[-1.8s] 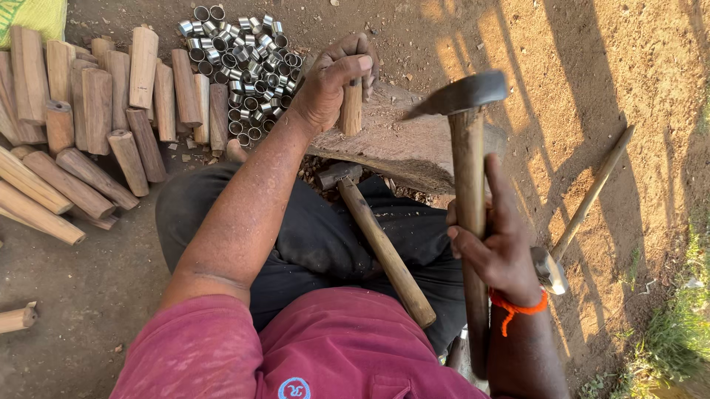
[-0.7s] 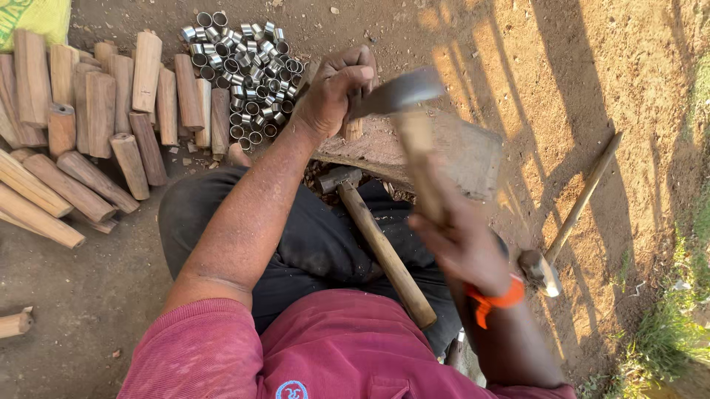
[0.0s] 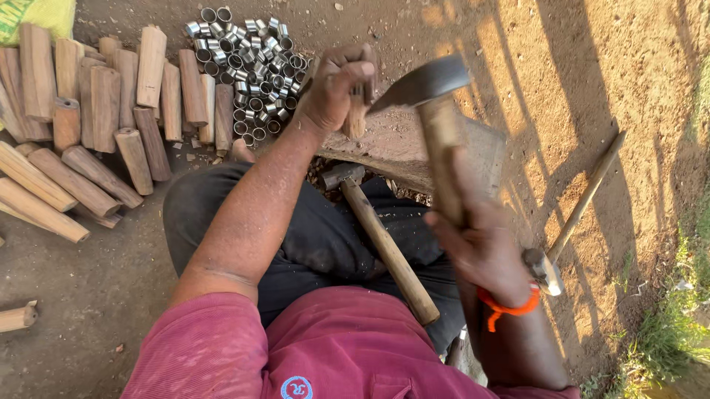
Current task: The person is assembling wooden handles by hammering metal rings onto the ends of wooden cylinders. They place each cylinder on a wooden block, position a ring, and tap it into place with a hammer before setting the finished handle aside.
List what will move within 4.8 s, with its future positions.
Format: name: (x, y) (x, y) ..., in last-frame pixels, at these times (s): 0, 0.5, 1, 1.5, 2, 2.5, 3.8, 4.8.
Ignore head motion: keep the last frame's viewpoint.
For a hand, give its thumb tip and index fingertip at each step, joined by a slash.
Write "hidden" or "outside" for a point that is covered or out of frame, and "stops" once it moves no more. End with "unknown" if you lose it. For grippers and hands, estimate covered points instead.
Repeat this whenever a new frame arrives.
adze with curved steel head and long wooden handle: (448, 177) (475, 184) (470, 188) (457, 180) (490, 192) (494, 184) (485, 177) (478, 174)
light brown wooden handle with metal ring: (355, 109) (355, 109) (355, 108) (350, 102) (379, 85) (176, 37) hidden hidden
left hand: (370, 68)/(361, 82) (365, 62)/(363, 80) (362, 59)/(366, 79) (353, 56)/(357, 70) (409, 93)/(397, 87) (212, 46)/(211, 39) unknown
right hand: (436, 219)/(458, 156) (452, 218)/(493, 152) (430, 216)/(452, 157) (436, 215)/(465, 157) (470, 209)/(499, 160) (472, 195)/(512, 154) (465, 181)/(491, 152) (460, 187)/(499, 141)

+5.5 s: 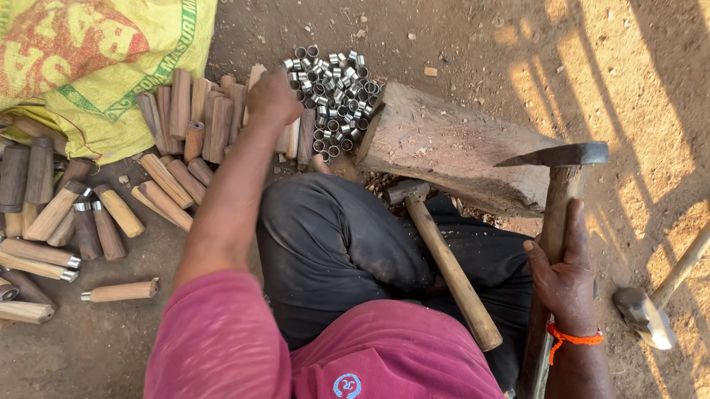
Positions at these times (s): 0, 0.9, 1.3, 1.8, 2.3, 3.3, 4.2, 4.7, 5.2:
adze with curved steel head and long wooden handle: (555, 231) (556, 237) (556, 233) (559, 226) (565, 245) (593, 271) stops
reddish-brown faceted wooden handle: hidden (346, 53) (337, 43) hidden hidden (467, 264) (343, 215) (465, 296) (477, 318)
shiny metal ring: hidden hidden hidden hidden hidden (488, 291) (514, 297) (510, 338) (514, 350)
left hand: (289, 104)/(278, 84) (324, 11)/(359, 16) (345, 30)/(347, 22) (327, 80)/(324, 71) (351, 62)/(348, 59) (486, 296)/(476, 268) (346, 203)/(346, 185) (454, 300)/(457, 261) (474, 331)/(475, 288)
right hand: (528, 243)/(580, 201) (521, 240)/(574, 199) (525, 241)/(579, 202) (528, 237)/(582, 199) (532, 245)/(592, 208) (472, 306)/(499, 279) (503, 307)/(508, 280) (510, 351)/(515, 322) (500, 354)/(515, 332)

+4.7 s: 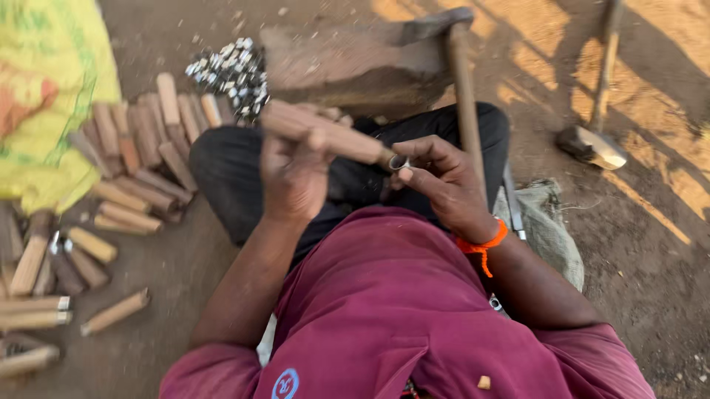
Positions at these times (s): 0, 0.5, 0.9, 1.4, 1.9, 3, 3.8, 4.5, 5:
reddish-brown faceted wooden handle: (324, 133) (341, 145) (347, 148) (349, 154) (348, 148) (338, 154) (338, 155) (337, 152) (331, 145)
shiny metal ring: (398, 162) (404, 167) (408, 166) (414, 172) (406, 172) (372, 184) (376, 187) hidden hidden
left hand: (315, 139)/(311, 115) (343, 156)/(332, 125) (351, 164)/(335, 129) (352, 170)/(341, 133) (351, 159)/(342, 123) (346, 154)/(337, 134) (346, 150)/(335, 135) (354, 148)/(330, 137) (347, 139)/(326, 132)
right hand: (404, 172)/(395, 147) (397, 178)/(393, 151) (396, 180)/(392, 147) (402, 182)/(398, 152) (401, 181)/(399, 151) (392, 178)/(383, 170) (389, 179)/(379, 169) (372, 178)/(371, 165) (363, 170)/(361, 158)

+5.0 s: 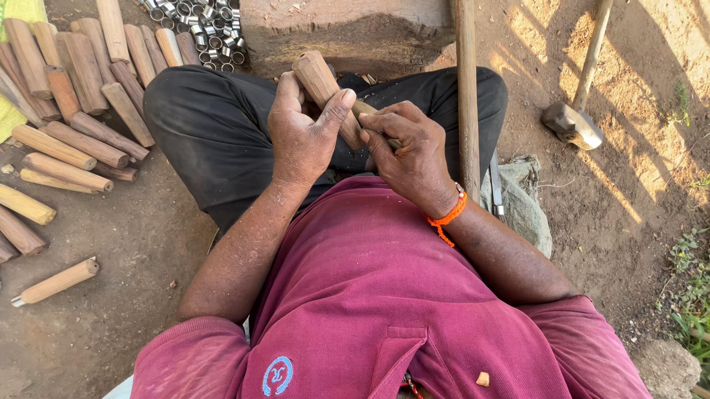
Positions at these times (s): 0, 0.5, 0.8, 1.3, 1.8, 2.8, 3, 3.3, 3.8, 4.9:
adze with curved steel head and long wooden handle: (466, 64) (466, 64) (466, 64) (466, 64) (466, 64) (342, 25) (327, 22) outside (292, 8) outside
reddish-brown faceted wooden handle: (330, 100) (325, 84) (329, 53) outside outside outside outside outside outside outside
shiny metal ring: hidden hidden hidden hidden (424, 5) outside stops
left hand: (350, 95)/(324, 84) (344, 76)/(317, 67) (350, 46)/(317, 43) outside outside outside outside outside outside outside
right hand: (364, 133)/(363, 119) (358, 114)/(355, 101) (344, 108)/(342, 98) outside (428, 8)/outside (345, 61)/outside (334, 58)/outside (320, 27)/outside (302, 48)/outside (324, 14)/outside

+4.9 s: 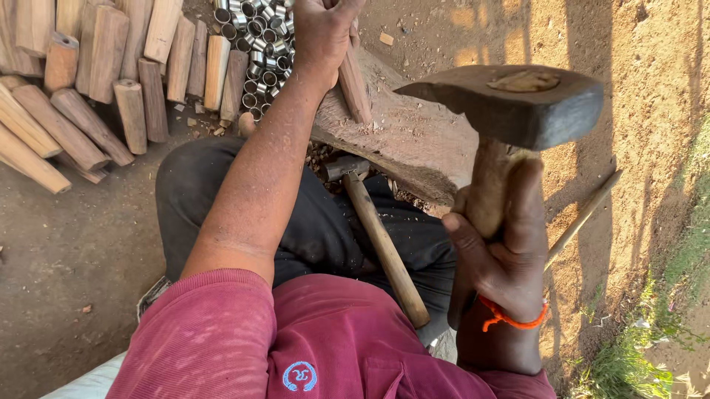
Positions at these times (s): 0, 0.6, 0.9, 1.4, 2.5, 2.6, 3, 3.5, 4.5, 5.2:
adze with curved steel head and long wooden handle: (488, 205) (463, 183) (421, 180) (422, 179) (428, 177) (424, 172) (439, 170) (440, 176) (423, 183) (458, 185)
reddish-brown faceted wooden handle: (351, 75) (355, 76) (356, 76) (354, 76) (358, 69) (352, 66) (369, 70) (365, 73) (372, 74) (366, 74)
left hand: outside/(349, 10) outside/(352, 18) outside/(358, 22) outside/(359, 21) (388, 3)/(360, 14) outside/(352, 8) outside (392, 7)/(365, 17) (387, 6)/outside (397, 5)/(365, 18)
right hand: (443, 219)/(513, 158) (425, 206)/(476, 143) (407, 199)/(434, 133) (408, 196)/(452, 132) (410, 190)/(451, 123) (403, 187)/(437, 121) (411, 187)/(449, 120) (426, 198)/(478, 133) (418, 196)/(430, 155) (428, 206)/(473, 139)

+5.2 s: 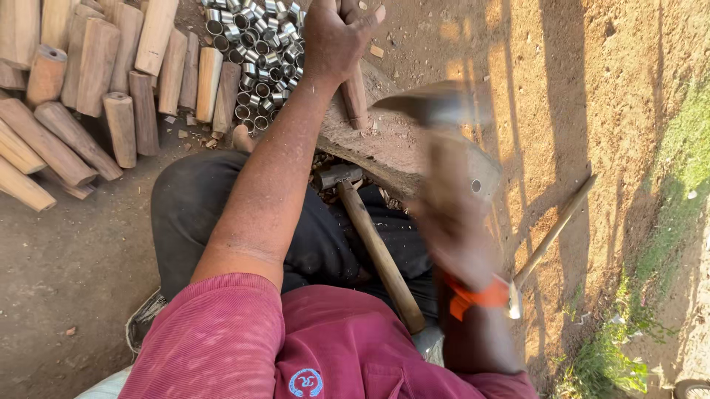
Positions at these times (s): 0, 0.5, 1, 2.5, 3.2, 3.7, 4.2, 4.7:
adze with curved steel head and long wooden handle: (446, 188) (511, 212) (416, 180) (409, 178) (419, 165) (430, 181) (413, 179) (410, 185)
left hand: (383, 10)/(351, 22) (377, 5)/(352, 23) outside/(348, 26) outside (578, 371)/(549, 332) (531, 329)/(505, 297) outside outside/(342, 10)
right hand: (417, 208)/(460, 144) (456, 227)/(536, 163) (395, 198)/(430, 133) (390, 191)/(424, 127) (399, 184)/(438, 125) (406, 197)/(449, 137) (394, 198)/(429, 134) (389, 202)/(427, 137)

